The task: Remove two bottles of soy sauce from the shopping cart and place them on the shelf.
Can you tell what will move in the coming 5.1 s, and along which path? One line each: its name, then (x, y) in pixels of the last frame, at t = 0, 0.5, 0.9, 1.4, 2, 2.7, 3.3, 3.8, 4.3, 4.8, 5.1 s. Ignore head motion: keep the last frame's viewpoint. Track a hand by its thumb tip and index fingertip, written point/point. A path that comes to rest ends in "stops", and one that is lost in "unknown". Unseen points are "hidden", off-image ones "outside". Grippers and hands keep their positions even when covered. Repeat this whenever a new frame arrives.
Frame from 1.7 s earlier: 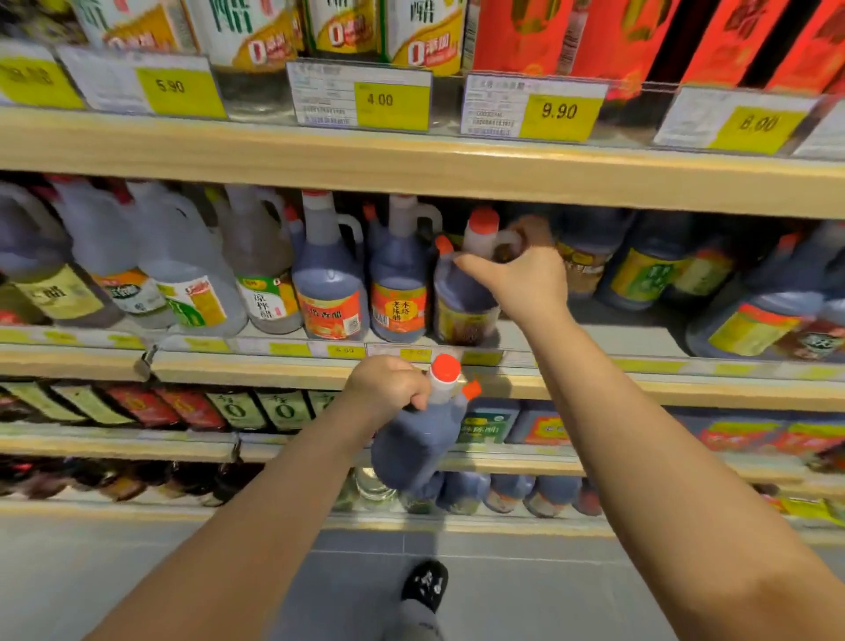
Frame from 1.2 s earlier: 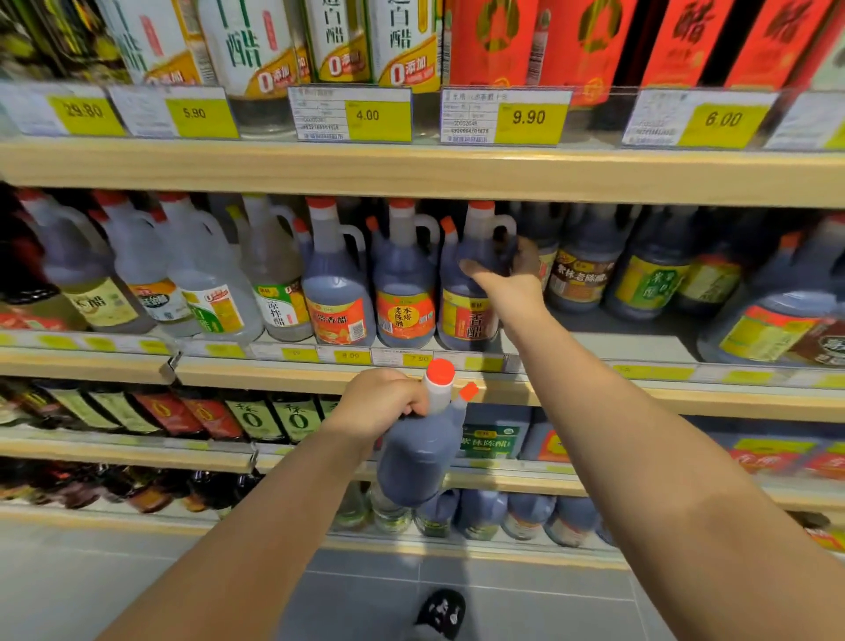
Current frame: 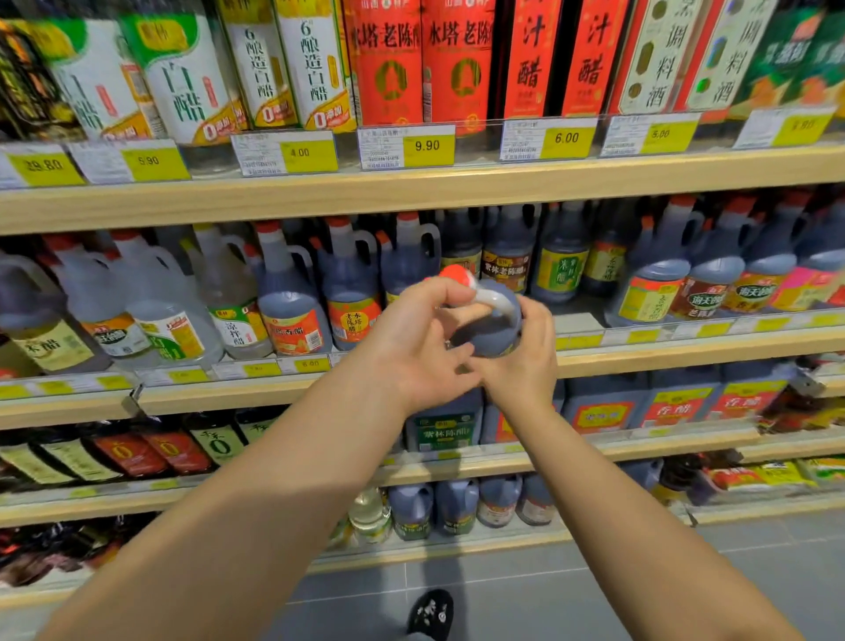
dark jug with orange-red label: (483, 317) (471, 283) (471, 281) (466, 289) stops
left hand: (477, 307)/(506, 309) (424, 346)/(414, 315) (433, 356)/(416, 323) (413, 435)/(396, 413) outside unknown
right hand: (464, 340)/(506, 302) (448, 302)/(488, 284) (451, 297)/(485, 281) (446, 419)/(453, 413) outside outside outside outside outside outside outside

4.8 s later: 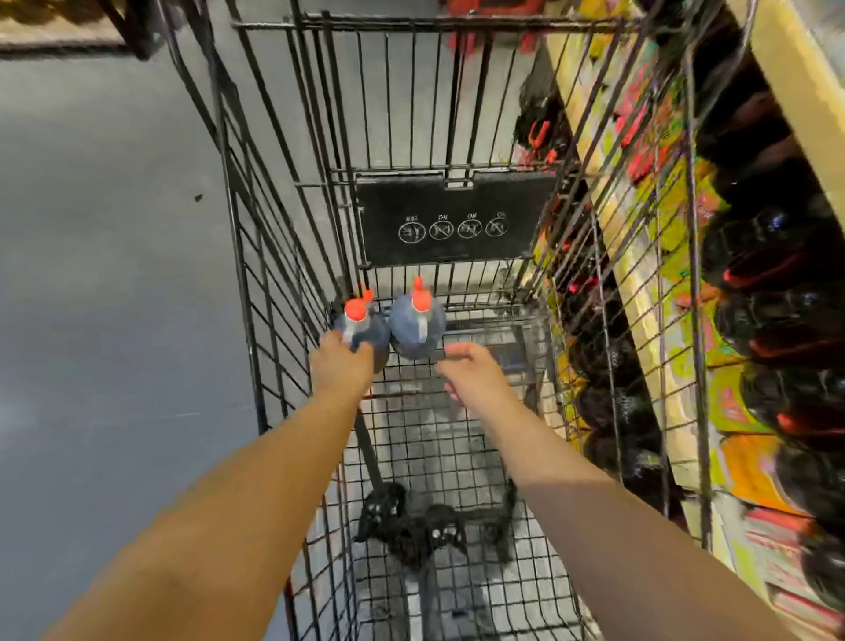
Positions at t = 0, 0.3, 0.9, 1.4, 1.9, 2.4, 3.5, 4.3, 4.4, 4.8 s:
dark jug with brown label: (417, 322) (417, 321) (558, 516) outside hidden hidden hidden hidden hidden hidden
dark jug with green label: (360, 333) (358, 345) (449, 435) outside hidden hidden hidden hidden hidden hidden
left hand: (363, 344)/(346, 344) (373, 349)/(371, 360) (484, 450)/(462, 454) unknown
right hand: (436, 365)/(442, 351) (403, 355)/(409, 336) (576, 553)/(581, 582) unknown

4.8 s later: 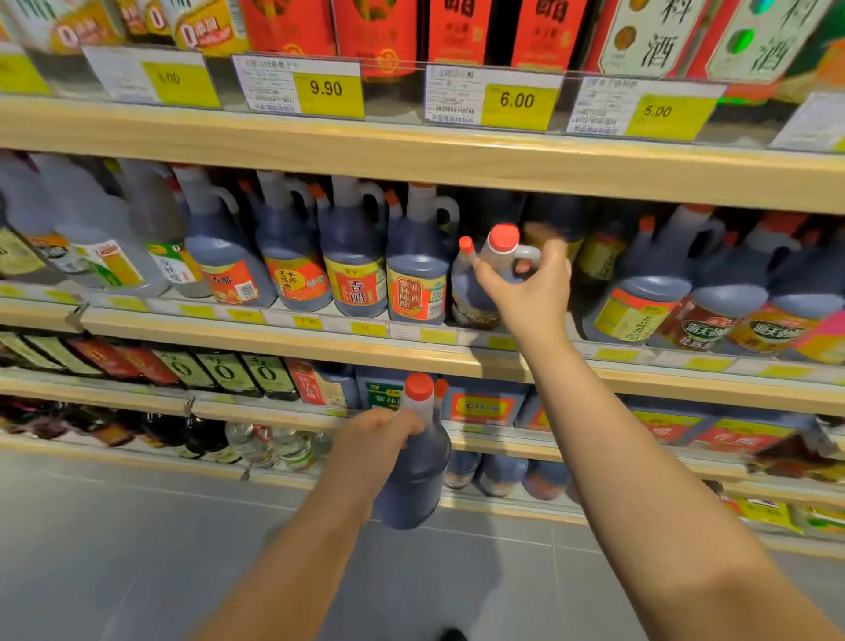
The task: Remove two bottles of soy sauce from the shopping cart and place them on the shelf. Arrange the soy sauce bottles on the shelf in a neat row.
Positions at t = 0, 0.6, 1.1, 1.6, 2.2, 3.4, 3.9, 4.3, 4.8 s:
dark jug with brown label: (485, 280) (485, 262) (490, 265) (490, 265) (490, 265) (489, 253) stops
dark jug with green label: (412, 460) (426, 439) (449, 399) (549, 394) (564, 275) (570, 267) stops
left hand: (414, 420)/(409, 438) (431, 402)/(427, 424) (455, 349)/(478, 353) (569, 417)/(609, 381) (508, 336)/(501, 302) (526, 283)/(505, 217) (527, 275)/(519, 216) (519, 273)/(522, 214) (526, 268)/(514, 232)
right hand: (473, 258)/(519, 255) (481, 256)/(507, 246) (448, 427)/(473, 397) (532, 400)/(566, 362) (520, 299)/(601, 263) (542, 296)/(584, 245) (534, 311)/(561, 237) (540, 313)/(560, 242) (546, 315)/(563, 238)

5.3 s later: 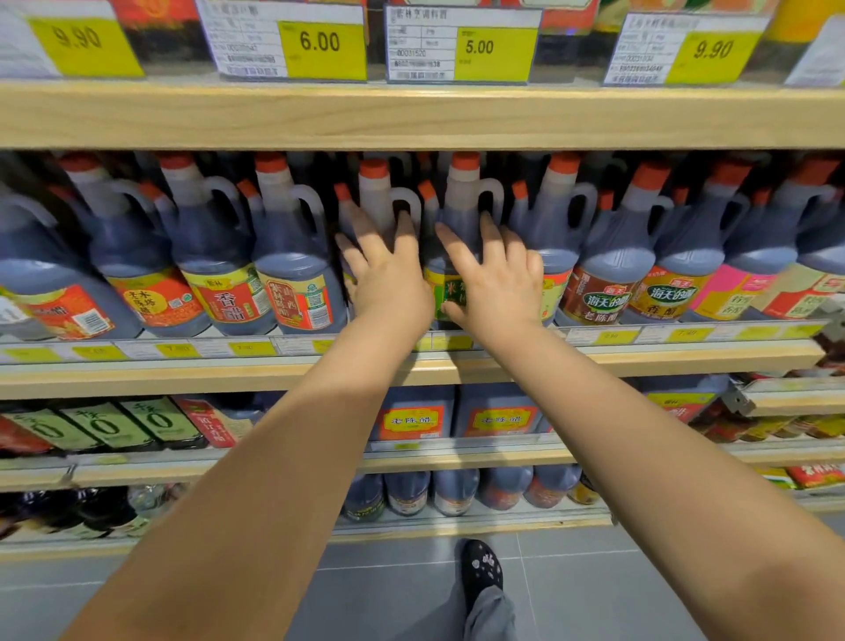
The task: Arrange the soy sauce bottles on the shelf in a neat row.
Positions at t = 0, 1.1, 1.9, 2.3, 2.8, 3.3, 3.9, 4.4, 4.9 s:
dark jug with brown label: (380, 248) (405, 260) stops
dark jug with orange and yellow label: (139, 258) (139, 258) (139, 258) (139, 258) (139, 258) (139, 253) (162, 249) (151, 252) (154, 255)
dark jug with orange barcode label: (46, 271) (46, 271) (46, 271) (46, 271) (46, 271) (48, 258) (74, 249) (83, 248) (44, 250)
left hand: (412, 276)/(402, 209) (231, 290)/(210, 227) (269, 272)/(241, 208) (272, 274)/(242, 209) (175, 270)/(166, 236) (56, 295)/(29, 244) (97, 290)/(80, 230) (114, 286)/(92, 218) outside
right hand: (447, 304)/(448, 226) (270, 300)/(273, 221) (296, 306)/(284, 228) (298, 301)/(288, 227) (244, 276)/(247, 229) (101, 294)/(98, 221) (129, 273)/(127, 198) (133, 280)/(114, 194) outside

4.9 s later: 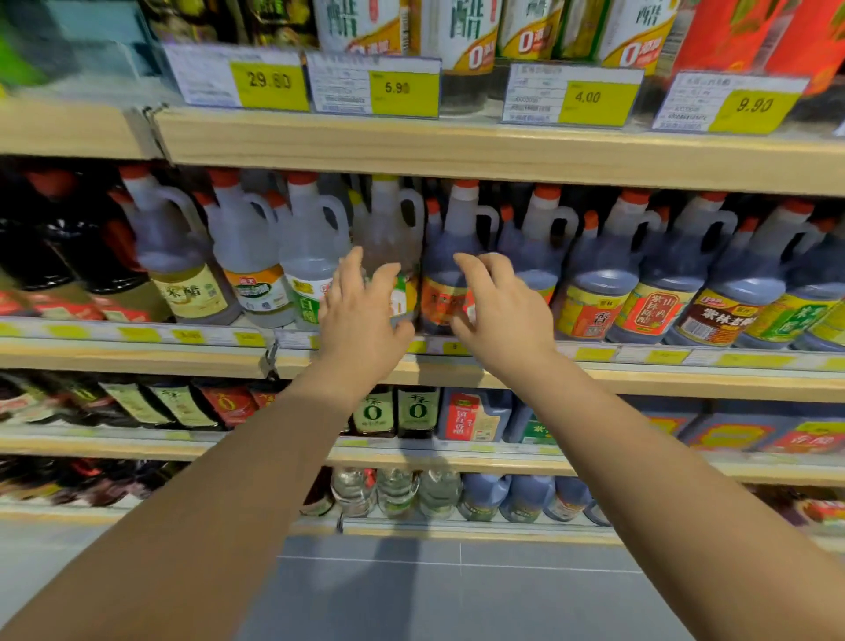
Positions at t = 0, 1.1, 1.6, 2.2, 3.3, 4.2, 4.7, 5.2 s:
clear jug with green, white and yellow label: (312, 254) (326, 249) (329, 249) (322, 257) (329, 266) stops
left hand: (403, 317)/(392, 261) (344, 287)/(334, 240) (347, 283)/(334, 235) (303, 291)/(314, 250) (192, 265)/(181, 204) (193, 266)/(192, 206) outside outside
right hand: (455, 316)/(461, 256) (366, 266)/(377, 201) (366, 263)/(379, 221) (361, 281)/(380, 245) (223, 264)/(252, 246) (213, 262)/(224, 208) outside/(13, 285) outside

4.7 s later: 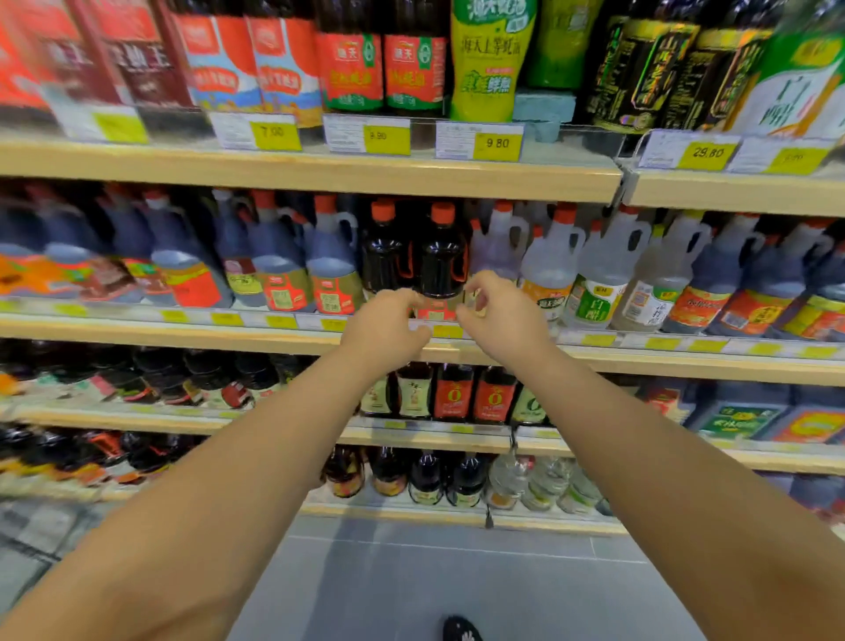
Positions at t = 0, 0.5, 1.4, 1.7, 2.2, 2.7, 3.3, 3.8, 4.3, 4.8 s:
left hand: (426, 326)/(422, 300) (270, 355)/(260, 321) (309, 273)/(287, 218) (305, 276)/(292, 227) (303, 278)/(291, 229) (256, 289)/(252, 245) (148, 307)/(150, 256) (201, 274)/(195, 227) (206, 280)/(200, 232) (203, 273)/(196, 227)
right hand: (459, 302)/(466, 288) (323, 322)/(332, 300) (315, 286)/(317, 226) (318, 284)/(320, 225) (317, 284)/(319, 223) (306, 285)/(314, 241) (194, 296)/(192, 235) (212, 250)/(221, 198) (234, 262)/(234, 198) (219, 276)/(218, 205)

